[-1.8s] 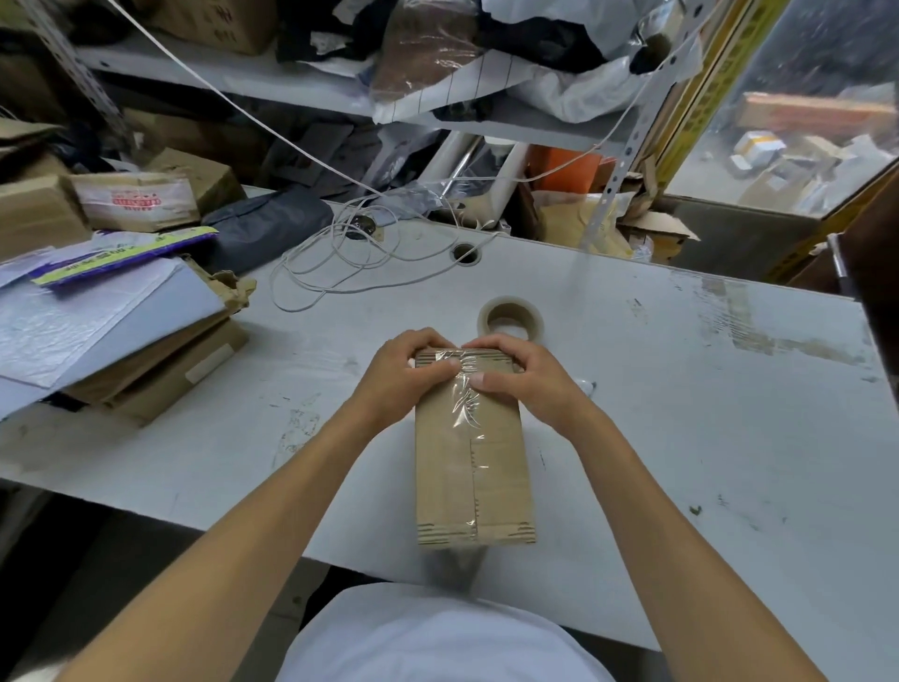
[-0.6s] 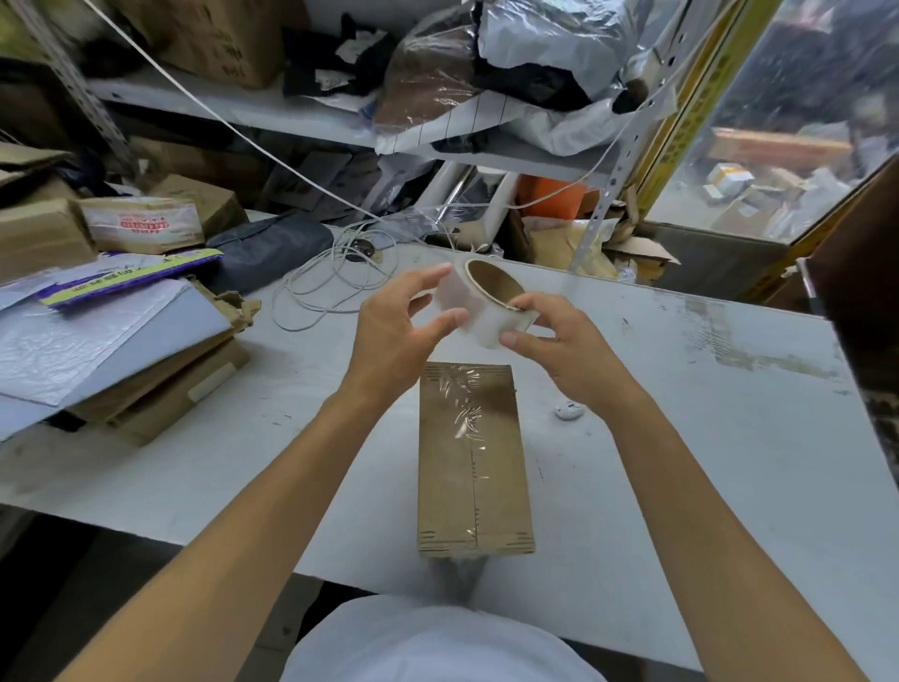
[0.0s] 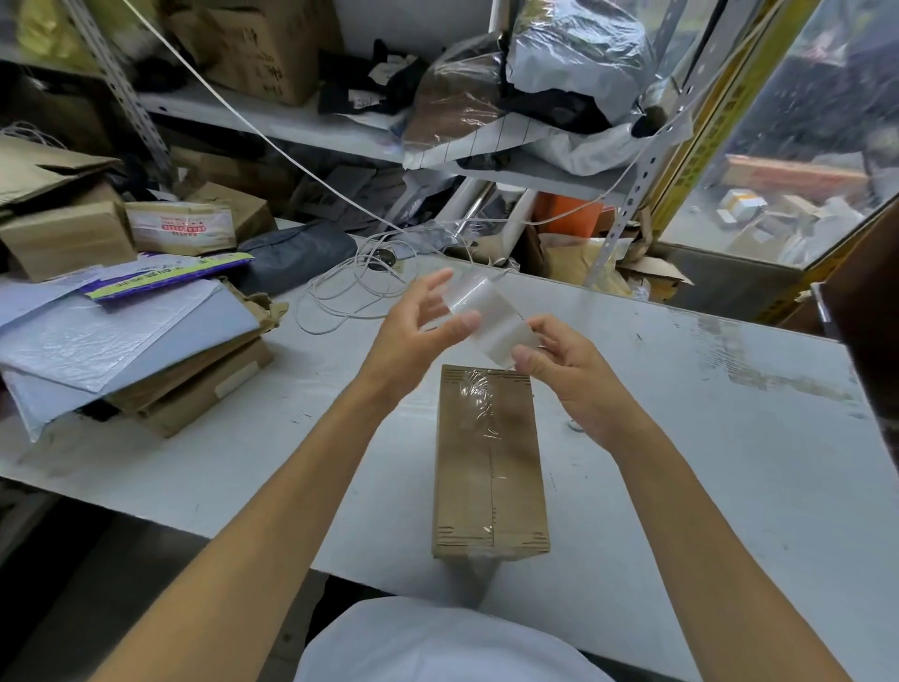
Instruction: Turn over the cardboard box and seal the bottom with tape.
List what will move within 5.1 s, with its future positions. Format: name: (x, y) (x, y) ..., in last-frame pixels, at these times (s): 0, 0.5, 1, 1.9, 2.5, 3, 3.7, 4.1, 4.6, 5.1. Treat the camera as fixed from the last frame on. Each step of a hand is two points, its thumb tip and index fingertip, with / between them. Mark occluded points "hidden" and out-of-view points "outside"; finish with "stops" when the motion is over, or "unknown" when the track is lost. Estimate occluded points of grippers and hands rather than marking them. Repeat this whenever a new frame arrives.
roll of clear tape: (490, 319) (500, 318) (505, 319) (515, 329) (520, 322) (514, 340) (505, 339) (522, 333) (531, 340) (513, 322)
left hand: (483, 318)/(462, 281) (510, 327)/(486, 273) (492, 326)/(477, 304) (495, 332)/(489, 316) (541, 343)/(515, 277) (497, 344)/(488, 315) (511, 358)/(508, 310) (537, 354)/(535, 282) (547, 352)/(549, 257) (486, 269)/(485, 267)
right hand: (510, 350)/(505, 341) (480, 357)/(497, 324) (472, 357)/(499, 330) (481, 368)/(521, 344) (494, 369)/(520, 341) (533, 342)/(534, 289) (521, 356)/(518, 301) (579, 327)/(547, 273) (603, 308)/(544, 260) (533, 296)/(552, 255)

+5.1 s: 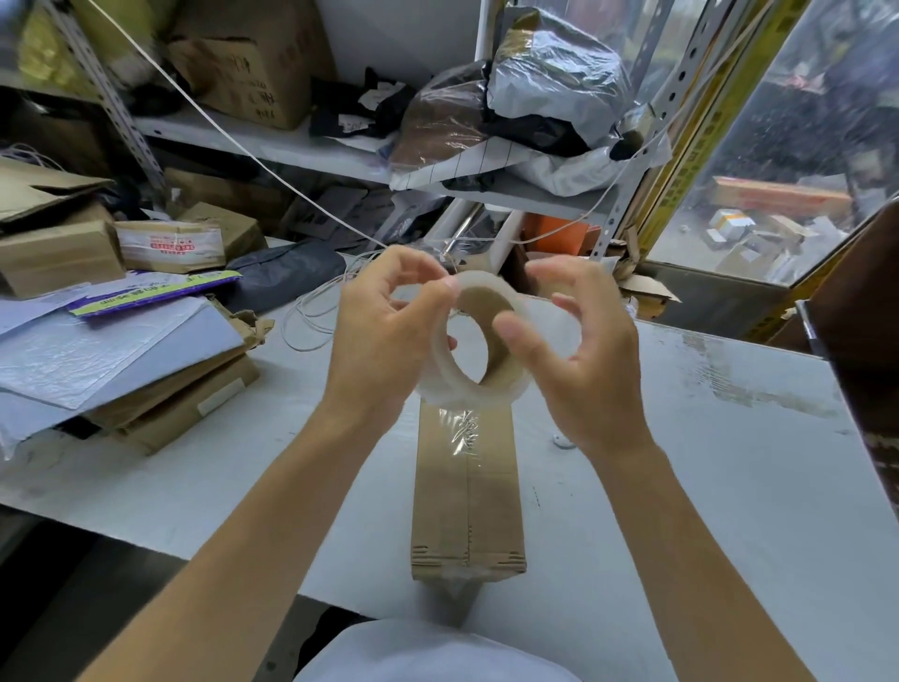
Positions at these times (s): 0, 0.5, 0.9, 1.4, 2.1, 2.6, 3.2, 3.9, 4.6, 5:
roll of clear tape: (478, 339) (475, 343) (468, 353) (462, 357) (460, 342) (462, 350) (476, 324) (493, 337) (513, 337) (515, 342)
left hand: (454, 287)/(453, 285) (469, 303)/(444, 293) (453, 315)/(433, 315) (441, 311)/(421, 319) (441, 309)/(424, 305) (440, 317)/(416, 329) (418, 319)/(427, 301) (454, 320)/(458, 315) (475, 334)/(482, 337) (485, 334)/(473, 302)
right hand: (497, 313)/(518, 273) (460, 400)/(467, 373) (458, 405)/(463, 379) (448, 407)/(456, 379) (447, 400)/(455, 371) (451, 408)/(455, 378) (474, 387)/(479, 357) (497, 397)/(512, 380) (492, 366)/(524, 372) (492, 374)/(529, 375)

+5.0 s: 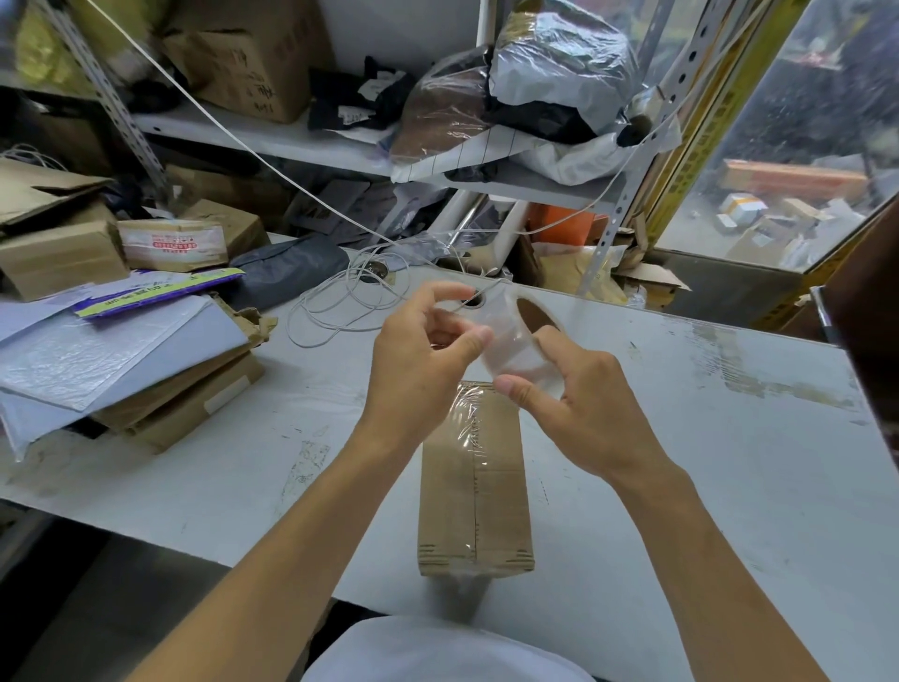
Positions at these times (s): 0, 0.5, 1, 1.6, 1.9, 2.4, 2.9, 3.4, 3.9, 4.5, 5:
roll of clear tape: (520, 339) (514, 343) (515, 341) (517, 339) (513, 338) (515, 334) (529, 353) (513, 353) (454, 367) (474, 362) (501, 371)
left hand: (488, 331)/(476, 298) (460, 323)/(468, 320) (434, 329)/(453, 337) (467, 310)/(458, 310) (461, 315)/(471, 308) (477, 321)/(476, 309) (497, 337)/(470, 328) (457, 329)/(435, 323) (414, 388)/(400, 382) (426, 381)/(412, 379) (424, 382)/(402, 378)
right hand: (496, 373)/(534, 372) (474, 383)/(511, 374) (466, 393)/(496, 378) (476, 379)/(515, 366) (469, 382)/(505, 372) (482, 375)/(519, 369) (490, 357)/(550, 379) (543, 356)/(523, 343) (408, 340)/(428, 351) (461, 370)/(458, 331) (486, 378)/(478, 338)

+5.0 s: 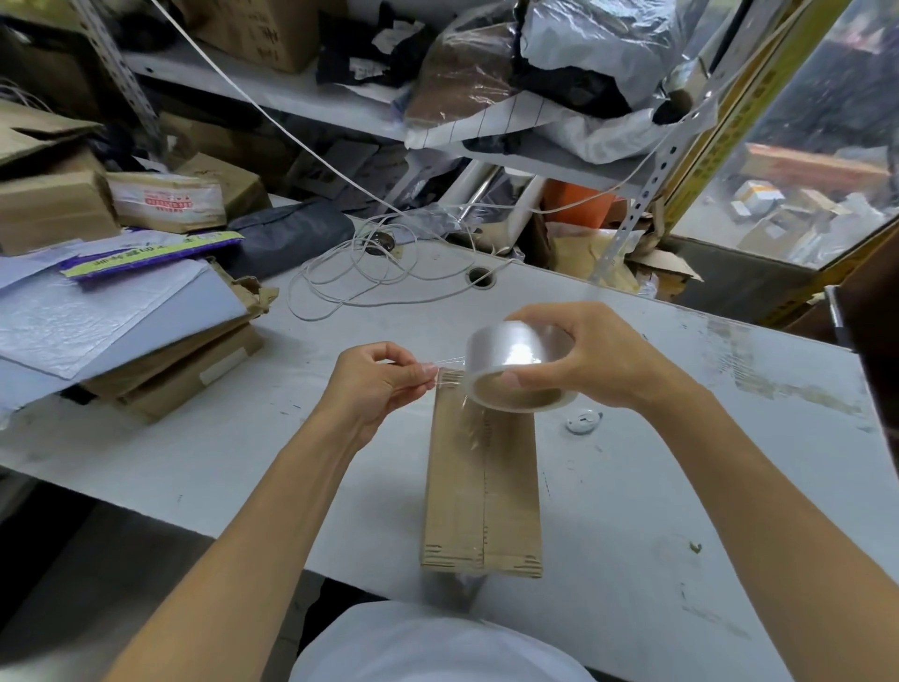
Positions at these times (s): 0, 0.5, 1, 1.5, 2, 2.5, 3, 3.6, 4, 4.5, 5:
small taped cardboard box: (482, 474) (482, 474) (496, 478) (500, 480) (501, 485) (511, 486) (502, 492) (469, 493) (465, 489) (441, 481) (392, 466)
roll of clear tape: (520, 366) (498, 361) (508, 370) (516, 374) (513, 378) (566, 380) (592, 375) (582, 419) (570, 414) (544, 425) (513, 420)
left hand: (435, 370)/(412, 366) (443, 385)/(427, 386) (471, 385)/(482, 350) (467, 376)/(473, 367) (463, 371)/(476, 377) (471, 376)/(481, 393) (470, 367)/(490, 375) (468, 369)/(457, 399) (466, 367)/(455, 399) (467, 372)/(450, 387) (423, 361)/(409, 374)
right hand: (505, 374)/(499, 330) (483, 378)/(481, 340) (487, 380)/(486, 339) (491, 381)/(489, 339) (483, 389)/(487, 342) (532, 387)/(534, 333) (560, 354)/(550, 344) (555, 401)/(546, 389) (546, 403)/(536, 389) (516, 408)/(512, 398) (516, 418)/(505, 415)

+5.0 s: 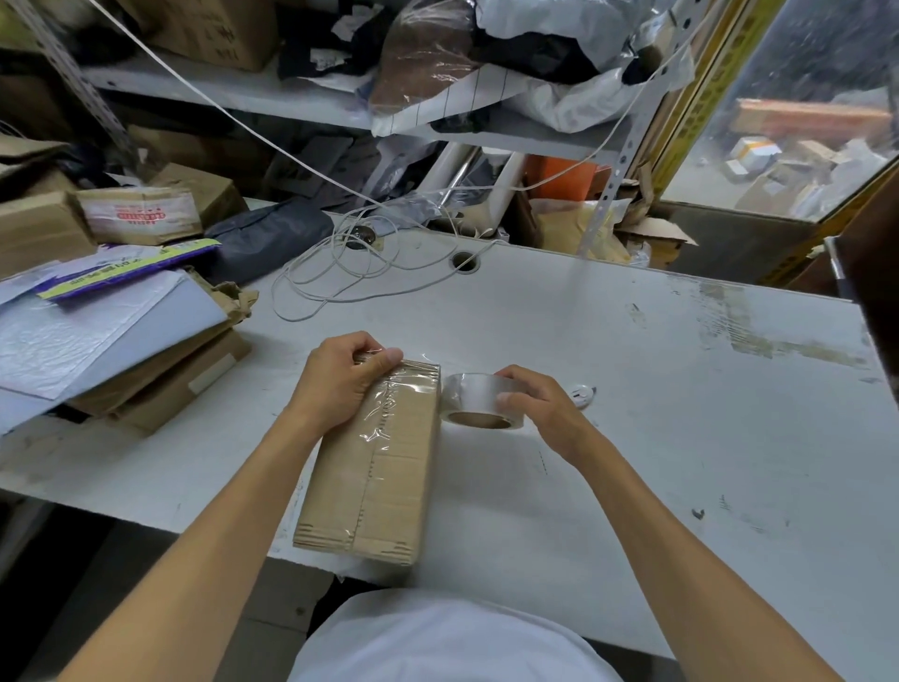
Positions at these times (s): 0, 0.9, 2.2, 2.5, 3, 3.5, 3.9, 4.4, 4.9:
small taped cardboard box: (374, 458) (377, 459) (381, 459) (382, 459) (383, 459) (378, 460) (379, 458) (396, 461) (403, 473)
small white oval cutter: (580, 397) (573, 400) (485, 391) (481, 414) (484, 400) (534, 384) (564, 410) stops
left hand: (400, 350)/(388, 365) (408, 351)/(396, 365) (412, 350)/(397, 366) (411, 349)/(398, 364) (411, 349)/(399, 366) (407, 348)/(395, 365) (409, 350)/(396, 365) (383, 347)/(398, 341) (395, 369)/(392, 363)
right hand: (499, 400)/(489, 398) (585, 408)/(568, 387) (494, 377)/(495, 383) (488, 403)/(489, 409) (492, 387)/(491, 397) (539, 375)/(541, 377) (568, 397)/(583, 397) (432, 373)/(442, 369) (429, 379)/(427, 371)

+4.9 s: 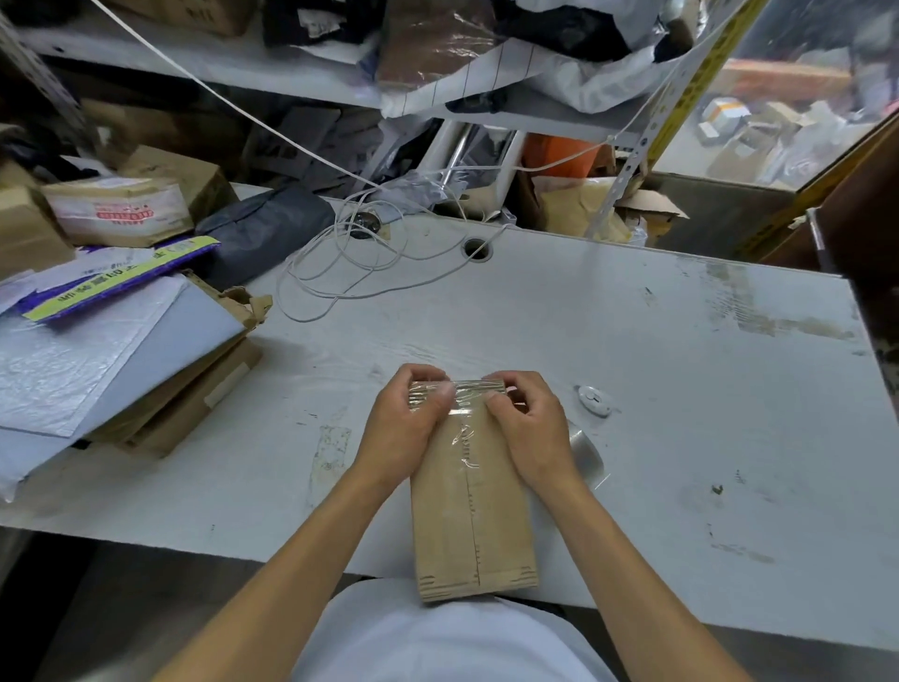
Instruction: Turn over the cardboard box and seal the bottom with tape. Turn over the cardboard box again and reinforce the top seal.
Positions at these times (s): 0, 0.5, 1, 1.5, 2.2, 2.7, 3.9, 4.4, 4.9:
small taped cardboard box: (471, 489) (477, 477) (469, 453) (474, 451) (476, 446) (469, 392) (510, 434) (517, 481) (517, 481)
roll of clear tape: (586, 460) (586, 460) (586, 460) (586, 460) (586, 460) (586, 460) (586, 460) (703, 510) (603, 439)
left hand: (450, 383)/(444, 376) (457, 386)/(454, 390) (444, 379)/(446, 392) (425, 367)/(453, 365) (445, 360)/(459, 366) (370, 334)/(371, 323) (515, 468)/(444, 377) (646, 489)/(618, 426) (556, 433)/(547, 388)
right hand: (487, 393)/(480, 382) (478, 375)/(500, 393) (478, 377)/(505, 399) (493, 380)/(507, 380) (567, 395)/(560, 386) (529, 401)/(525, 399) (651, 514)/(670, 479) (663, 527)/(673, 490) (610, 508)/(597, 406)

